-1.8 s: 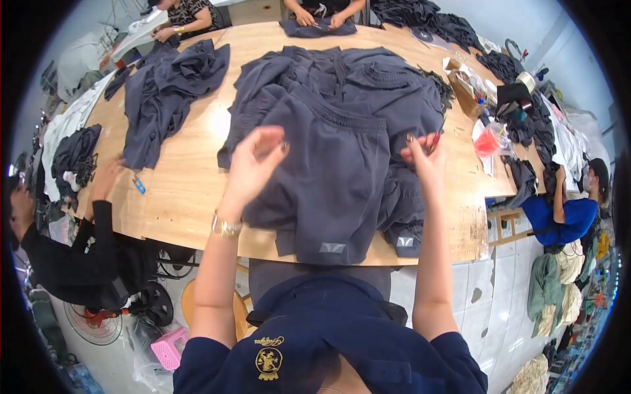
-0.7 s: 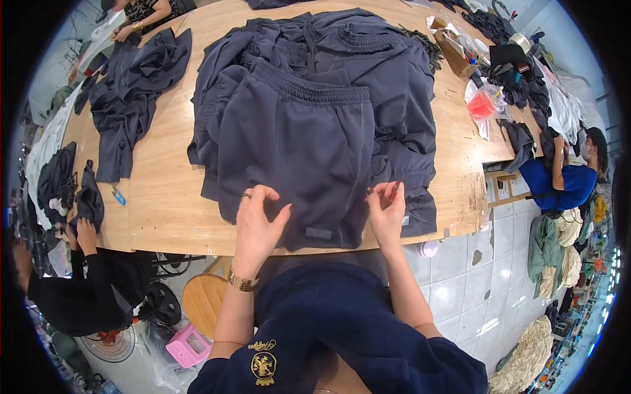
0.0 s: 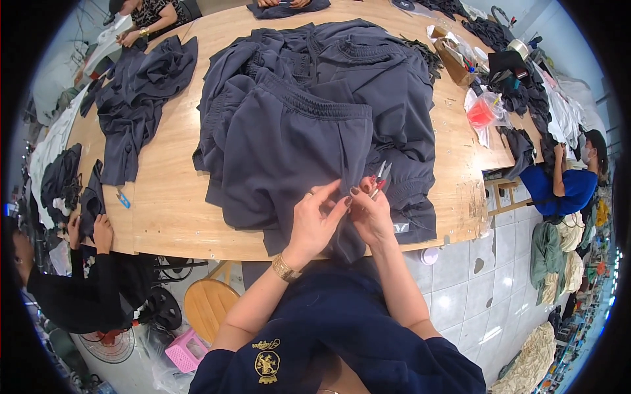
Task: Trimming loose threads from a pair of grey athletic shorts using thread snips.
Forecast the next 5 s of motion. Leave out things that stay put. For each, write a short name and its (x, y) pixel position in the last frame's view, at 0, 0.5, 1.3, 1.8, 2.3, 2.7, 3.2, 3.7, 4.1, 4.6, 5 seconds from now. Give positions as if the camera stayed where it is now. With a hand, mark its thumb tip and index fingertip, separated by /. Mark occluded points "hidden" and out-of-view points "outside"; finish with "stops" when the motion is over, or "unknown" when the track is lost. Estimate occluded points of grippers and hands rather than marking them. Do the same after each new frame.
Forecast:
red-handled thread snips: (380, 180) (384, 190) (356, 205) (353, 197) (352, 194) (351, 192) (352, 192) (371, 181) (372, 182) (353, 199) (351, 199)
left hand: (345, 202)/(336, 182) (334, 198)/(330, 191) (327, 191)/(330, 184) (326, 192)/(329, 185) (326, 190)/(331, 186) (326, 188)/(333, 185) (326, 187)/(332, 186) (340, 197)/(343, 173) (341, 202)/(340, 181) (330, 193)/(324, 186) (331, 195)/(326, 186)
right hand: (353, 189)/(367, 189) (352, 190)/(368, 194) (347, 211)/(364, 212) (348, 205)/(364, 201) (350, 202)/(362, 195) (353, 200)/(364, 193) (353, 198)/(362, 191) (348, 191)/(347, 189) (352, 192)/(346, 190) (343, 205)/(360, 209) (341, 206)/(361, 209)

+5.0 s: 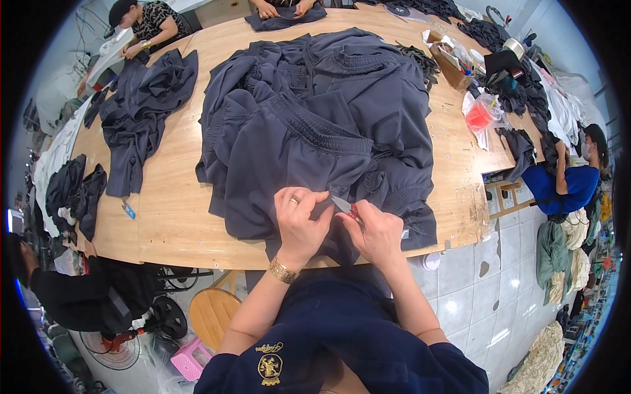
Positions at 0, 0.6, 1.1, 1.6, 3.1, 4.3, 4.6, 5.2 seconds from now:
grey athletic shorts: (296, 180) (296, 180) (298, 181) (303, 188) (314, 192) stops
red-handled thread snips: (348, 208) (360, 200) (388, 186) (388, 174) (353, 174) (356, 171) (353, 177) (357, 172)
left hand: (328, 205)/(324, 197) (329, 205)/(323, 198) (343, 223)/(338, 214) (335, 138)/(328, 132) (329, 170)/(344, 140) (336, 170)/(351, 138) stops
right hand: (339, 216)/(359, 217) (352, 206)/(364, 211) (368, 188)/(381, 199) (359, 185)/(376, 183) (342, 184)/(364, 185) (346, 181)/(368, 182) (348, 188)/(370, 186) (350, 183)/(370, 183)

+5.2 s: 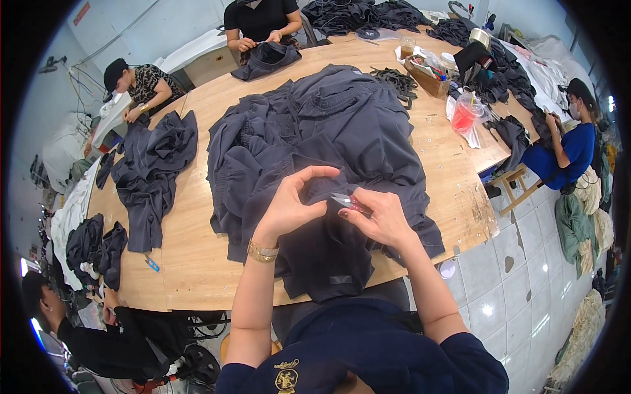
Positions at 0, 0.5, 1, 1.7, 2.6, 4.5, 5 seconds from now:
grey athletic shorts: (314, 228) (314, 226) (315, 221) (309, 222) (304, 223) (291, 223) (293, 221)
red-handled thread snips: (349, 202) (349, 202) (388, 180) (381, 244) (368, 217) (322, 263) (324, 257)
left hand: (327, 206)/(336, 176) (327, 205)/(336, 175) (301, 160)/(293, 137) (350, 288)/(343, 281) (345, 273)/(315, 262) (291, 267)/(290, 261) (287, 266)/(289, 259)
right hand: (344, 213)/(363, 209) (342, 212)/(362, 210) (377, 188)/(387, 197) (370, 256)/(380, 249) (347, 222)/(356, 230) (320, 272)/(334, 267) (320, 267)/(334, 263)

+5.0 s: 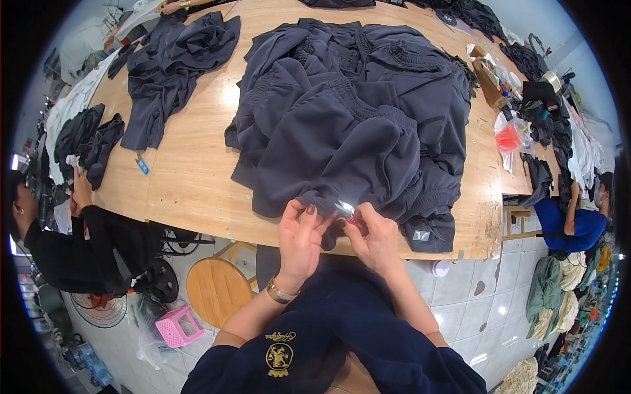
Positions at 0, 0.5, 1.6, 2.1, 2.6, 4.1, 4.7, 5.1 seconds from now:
red-handled thread snips: (350, 212) (345, 216) (346, 215) (345, 215) (409, 200) (355, 215) (353, 216) (364, 212)
left hand: (309, 208)/(313, 202) (304, 204)/(313, 197) (307, 208)/(315, 197) (321, 213)/(327, 210) (312, 207)/(321, 204) (306, 207)/(314, 202) (306, 207)/(316, 202) (309, 208)/(319, 205)
right hand: (342, 222)/(357, 221) (340, 225)/(356, 223) (338, 222)/(355, 224) (338, 216)/(338, 202) (396, 190)/(393, 191) (342, 224)/(361, 221) (343, 224)/(359, 221) (344, 221)/(363, 215)

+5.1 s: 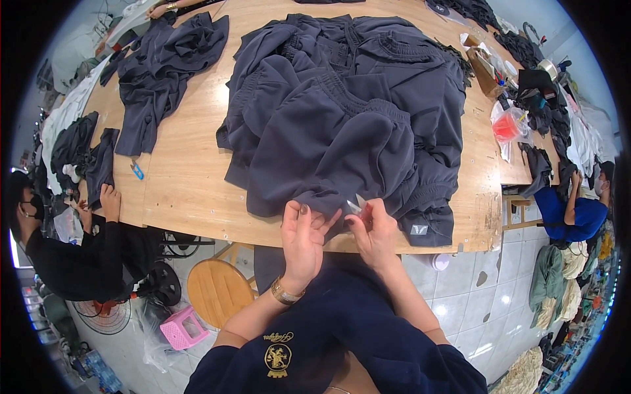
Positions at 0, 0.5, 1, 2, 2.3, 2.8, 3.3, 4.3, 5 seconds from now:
red-handled thread snips: (359, 209) (385, 188) (390, 184) (368, 212) (365, 211) (364, 210) (364, 209) (375, 194) (388, 183)
left hand: (303, 207)/(312, 203) (333, 208)/(324, 194) (327, 196)/(326, 197) (324, 189)/(326, 185) (327, 190)/(328, 186) unknown
right hand: (339, 219)/(359, 211) (358, 205)/(373, 203) (366, 202)/(380, 196) (362, 218)/(378, 219) (361, 219)/(381, 218) (361, 220)/(381, 216) (359, 221)/(379, 215) (356, 202)/(361, 188) (365, 188)/(366, 192)

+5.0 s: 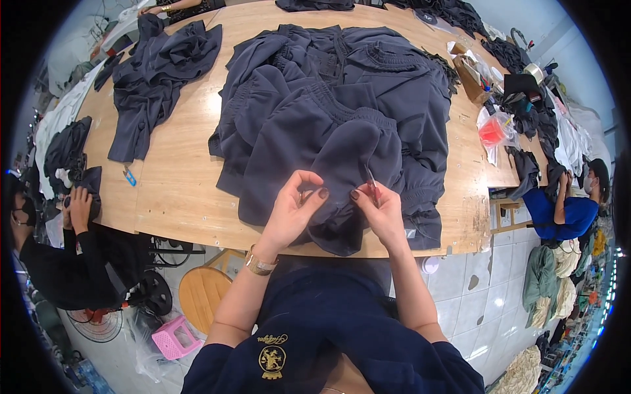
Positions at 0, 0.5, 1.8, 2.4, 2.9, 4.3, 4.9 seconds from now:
red-handled thread snips: (374, 187) (362, 204) (345, 206) (351, 203) (346, 207) stops
right hand: (352, 193)/(353, 197) (345, 207)/(362, 202) (332, 211)/(352, 214) (338, 208)/(357, 210) (337, 216)/(357, 209) (346, 217)/(365, 207) (346, 218)/(364, 209)

